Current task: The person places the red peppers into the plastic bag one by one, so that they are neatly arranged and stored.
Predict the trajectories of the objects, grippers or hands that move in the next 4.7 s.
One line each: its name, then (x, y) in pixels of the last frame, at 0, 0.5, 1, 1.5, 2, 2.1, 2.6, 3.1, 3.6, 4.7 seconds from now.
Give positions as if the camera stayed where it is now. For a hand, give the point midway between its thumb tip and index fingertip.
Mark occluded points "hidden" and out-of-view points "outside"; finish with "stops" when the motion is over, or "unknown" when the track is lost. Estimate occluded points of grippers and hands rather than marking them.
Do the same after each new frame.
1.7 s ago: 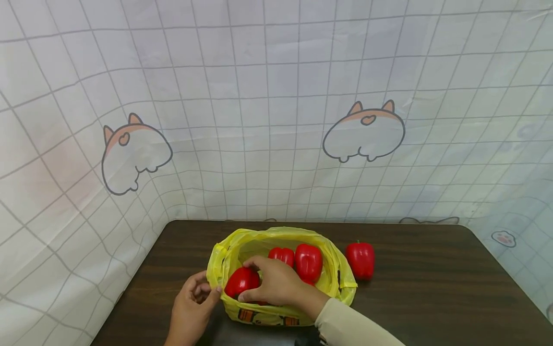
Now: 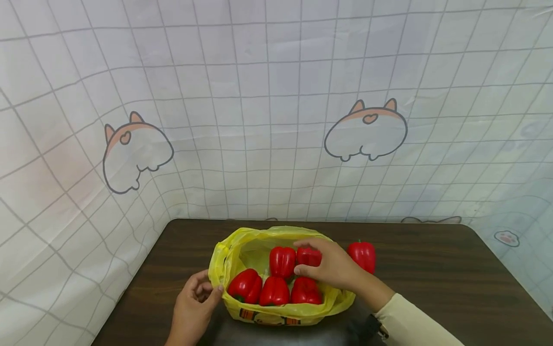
red bell pepper: (363, 258) (363, 258) (363, 258) (363, 258) (363, 258) (363, 258) (361, 260) (362, 248) (355, 235) (308, 246)
right hand: (293, 255) (320, 249) (342, 248) (355, 250) (359, 254) (360, 254) (360, 255) (362, 245) (355, 234) (311, 241)

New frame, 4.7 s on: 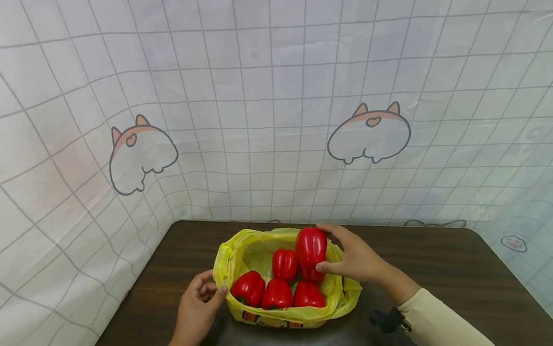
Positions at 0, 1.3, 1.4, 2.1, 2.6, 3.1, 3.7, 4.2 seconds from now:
red bell pepper: (311, 248) (284, 255) (282, 256) (269, 254) (264, 254) stops
right hand: (315, 243) (286, 250) (284, 250) (271, 250) (265, 250) (262, 249) (261, 253) (263, 254)

